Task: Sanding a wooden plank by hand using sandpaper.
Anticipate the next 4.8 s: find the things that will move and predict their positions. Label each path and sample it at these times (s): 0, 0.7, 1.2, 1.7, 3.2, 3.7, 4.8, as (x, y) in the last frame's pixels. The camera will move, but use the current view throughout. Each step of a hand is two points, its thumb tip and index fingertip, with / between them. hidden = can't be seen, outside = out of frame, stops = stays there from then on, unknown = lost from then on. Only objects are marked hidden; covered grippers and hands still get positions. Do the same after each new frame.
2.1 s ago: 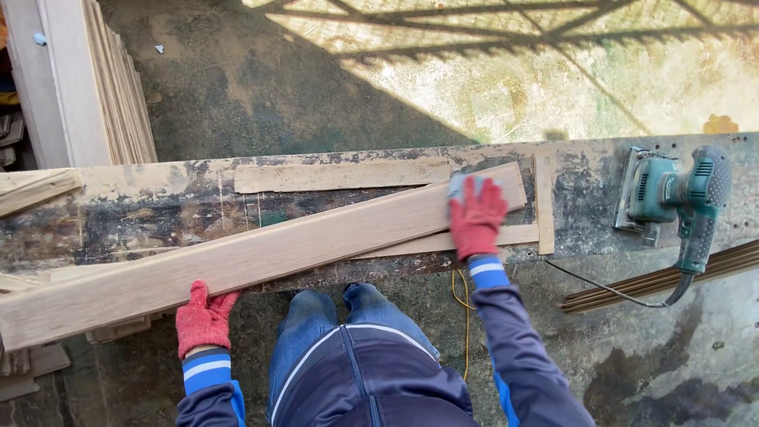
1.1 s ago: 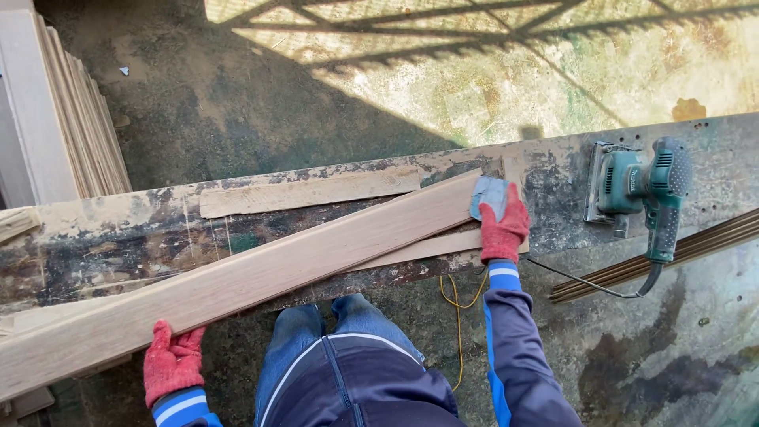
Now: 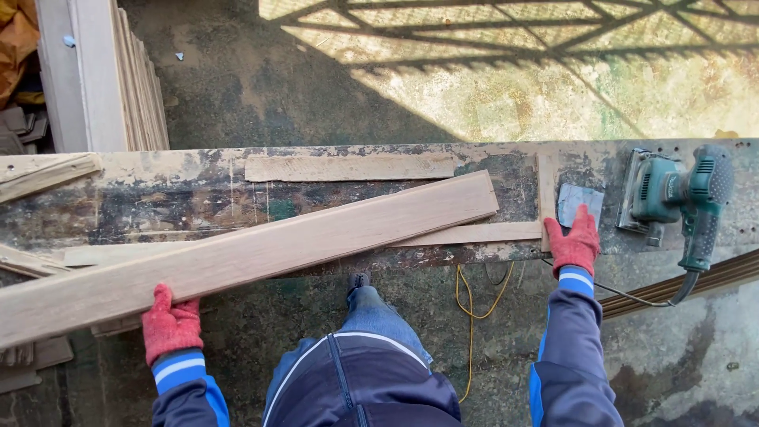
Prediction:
long pale wooden plank: (231, 261) (239, 243) (244, 232) (239, 229) (243, 233) stops
light blue sandpaper piece: (580, 205) (602, 191) (448, 180) (437, 186) (380, 205) (381, 207) (478, 198)
left hand: (159, 288)/(162, 286) (294, 215)/(258, 192) (341, 204)/(320, 178) stops
right hand: (549, 218)/(588, 206) (602, 202)/(602, 206) (433, 196)/(455, 179) (422, 197)/(440, 186) (376, 218)/(379, 199) (379, 216)/(380, 197) (468, 207)/(478, 192)

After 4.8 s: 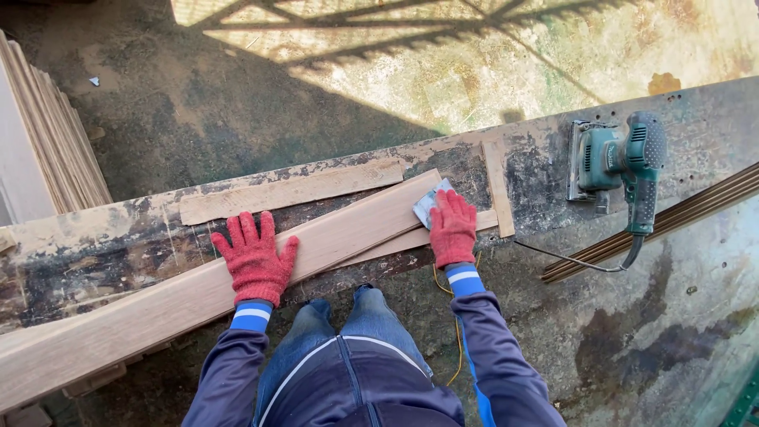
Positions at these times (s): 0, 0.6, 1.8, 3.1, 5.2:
long pale wooden plank: (199, 292) (209, 294) (203, 301) (128, 341) hidden
light blue sandpaper piece: (434, 205) (398, 241) (501, 240) hidden (525, 176)
left hand: (296, 239)/(266, 217) (298, 240)/(268, 218) (178, 378)/(147, 397) outside unknown
right hand: (427, 212)/(436, 193) (382, 261)/(396, 225) (394, 247)/(401, 227) (172, 326)/(170, 336) (516, 186)/(543, 159)

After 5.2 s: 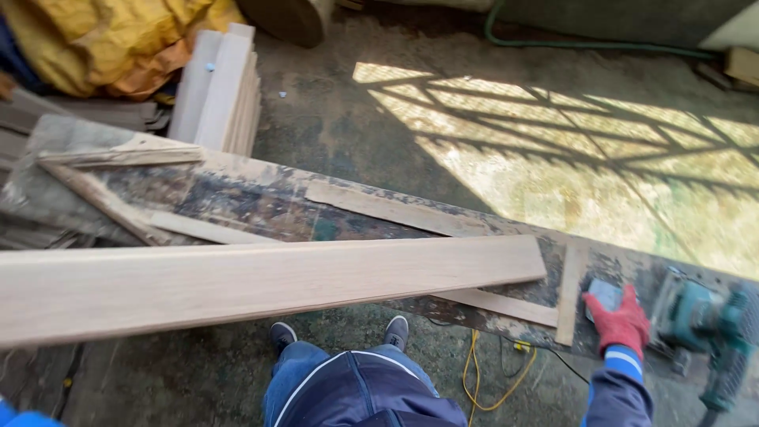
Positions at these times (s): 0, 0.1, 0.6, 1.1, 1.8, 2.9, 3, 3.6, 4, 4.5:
long pale wooden plank: hidden (259, 278) (272, 285) (233, 297) (72, 319) (81, 289) (68, 292) (73, 284) (91, 282) (80, 293)
light blue sandpaper piece: (605, 298) (604, 306) (597, 291) (458, 264) (51, 285) outside (25, 269) (90, 268) outside outside
right hand: (592, 301)/(631, 290) (582, 314)/(626, 283) (582, 294)/(606, 255) (452, 287)/(464, 279) (100, 298)/(108, 263) outside (69, 283)/(73, 246) (119, 284)/(130, 250) outside outside

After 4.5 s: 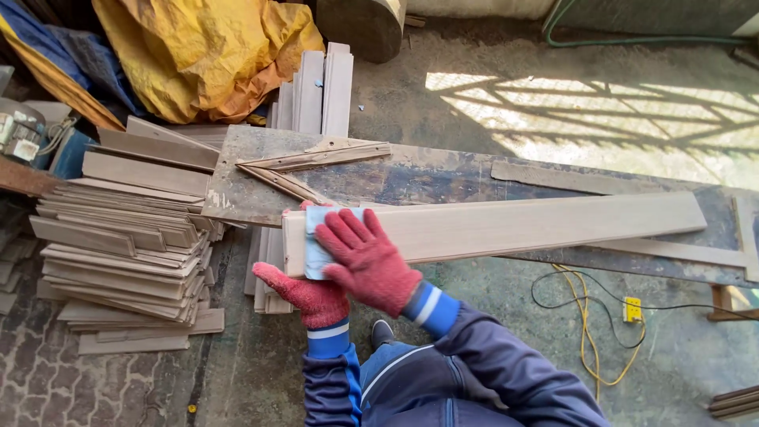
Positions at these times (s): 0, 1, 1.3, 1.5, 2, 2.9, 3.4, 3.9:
long pale wooden plank: (498, 229) (482, 228) (486, 227) (484, 227) (488, 223) (485, 212) (436, 207) (432, 213)
light blue sandpaper piece: (327, 241) (389, 242) (280, 263) (348, 232) (337, 248) (508, 218) (477, 212) (557, 203)
left hand: (253, 273)/(288, 212) (238, 278)/(274, 214) (266, 291)/(269, 245) (236, 278)/(279, 214) (243, 269)/(277, 208) (249, 277)/(306, 171) (425, 223)/(415, 203) (400, 221)/(386, 229)
right hand: (332, 269)/(327, 225) (379, 272)/(370, 235) (305, 284)/(290, 246) (347, 250)/(340, 215) (346, 268)/(340, 227) (509, 230)/(514, 196) (457, 243)/(479, 189) (546, 212)/(555, 195)

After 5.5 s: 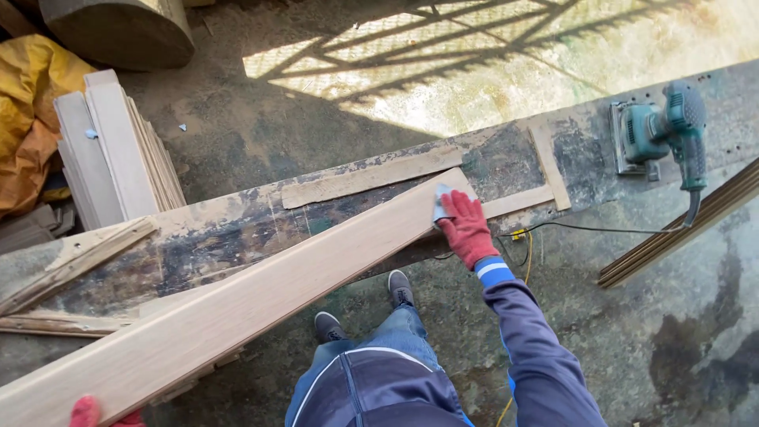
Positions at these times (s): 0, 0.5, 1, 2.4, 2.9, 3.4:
light blue sandpaper piece: (445, 204) (376, 220) (412, 199) (461, 200) (553, 163) (555, 187)
right hand: (432, 227)/(436, 197) (370, 257)/(357, 218) (402, 230)/(396, 198) (449, 228)/(451, 190) (540, 183)/(546, 162) (445, 282)/(433, 274)

